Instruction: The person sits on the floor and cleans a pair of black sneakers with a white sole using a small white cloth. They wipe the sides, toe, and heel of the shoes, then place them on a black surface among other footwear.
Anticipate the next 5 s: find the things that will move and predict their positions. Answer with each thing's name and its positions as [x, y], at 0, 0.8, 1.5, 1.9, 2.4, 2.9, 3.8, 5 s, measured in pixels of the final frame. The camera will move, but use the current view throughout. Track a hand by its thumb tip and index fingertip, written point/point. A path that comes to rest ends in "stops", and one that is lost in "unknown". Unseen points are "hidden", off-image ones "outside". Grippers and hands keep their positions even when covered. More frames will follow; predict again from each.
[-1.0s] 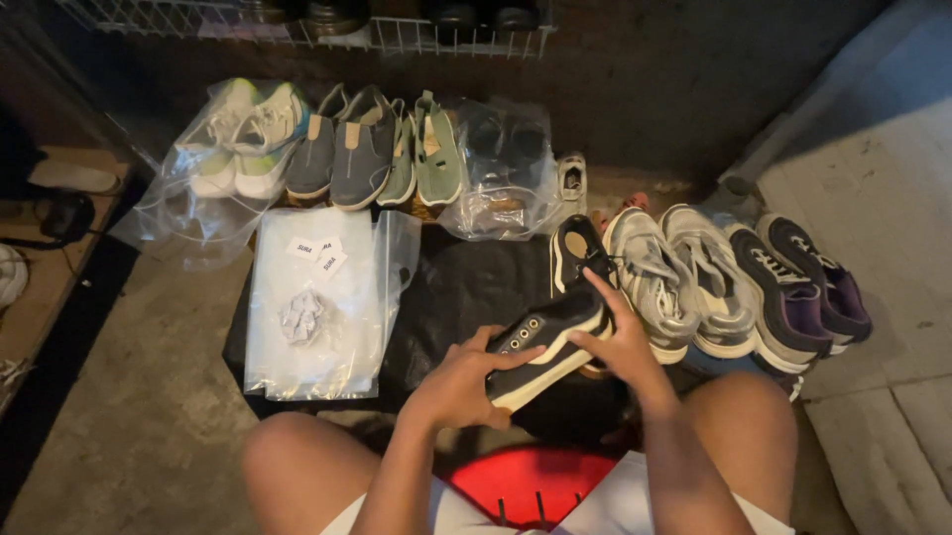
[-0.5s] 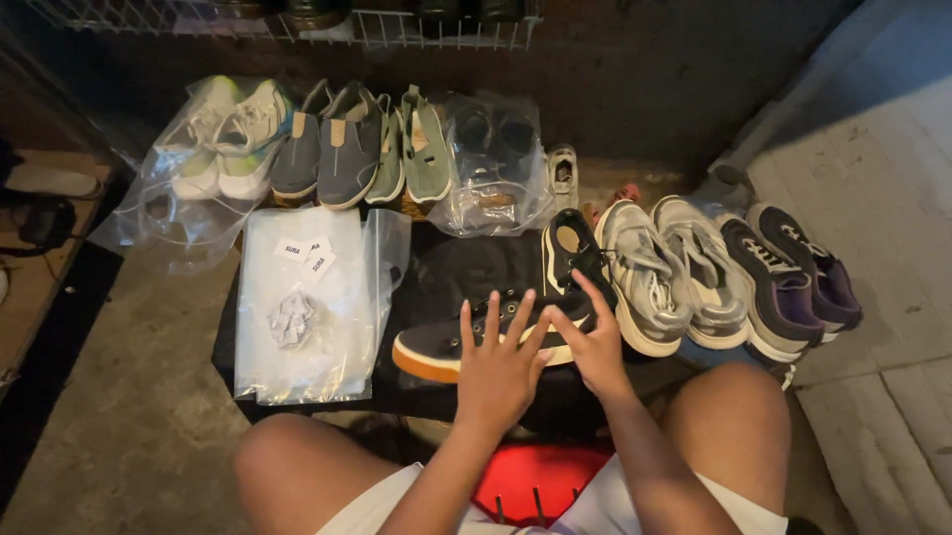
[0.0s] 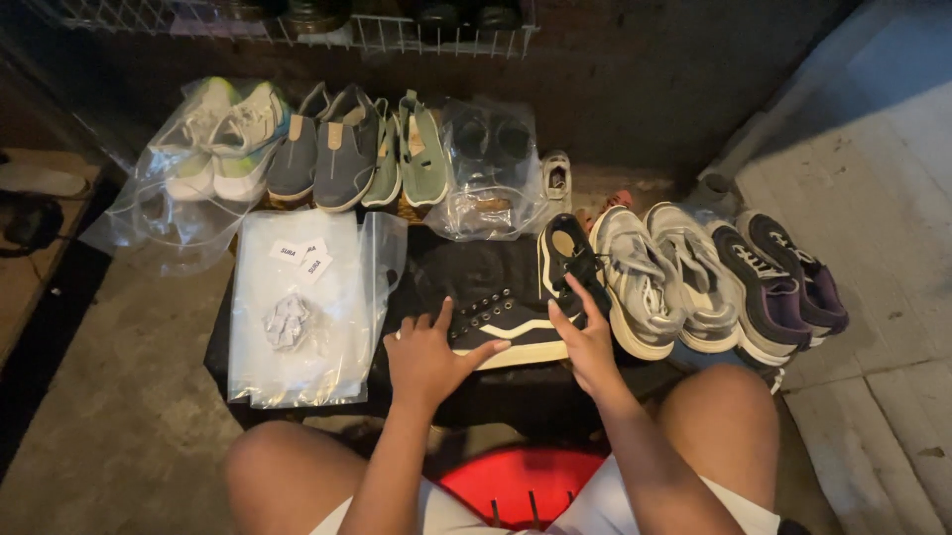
black sneaker with white stripe, no laces: [483, 327] [466, 322] [466, 328] [462, 331] [462, 332] [463, 328] [460, 329] [460, 321]
left hand: [506, 347]/[447, 304] [497, 339]/[439, 311] [475, 321]/[444, 311] [479, 326]/[470, 299] [496, 336]/[485, 307] [447, 319]/[408, 316] [469, 330]/[454, 304] [454, 324]/[413, 310]
right hand: [548, 300]/[567, 273] [510, 326]/[517, 293] [484, 353]/[490, 303] [483, 361]/[491, 304] [488, 356]/[493, 303] [470, 357]/[460, 318] [513, 320]/[521, 284] [510, 332]/[512, 295]

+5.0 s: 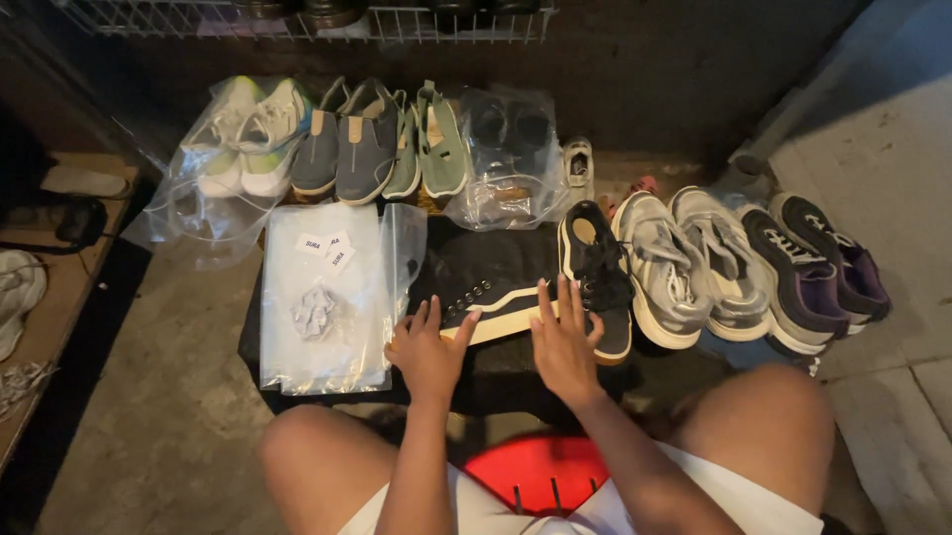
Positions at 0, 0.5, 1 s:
left hand: [475, 315]/[435, 301] [476, 315]/[436, 302] [497, 322]/[469, 301]
right hand: [531, 323]/[533, 285] [519, 316]/[516, 281] [513, 324]/[514, 288]

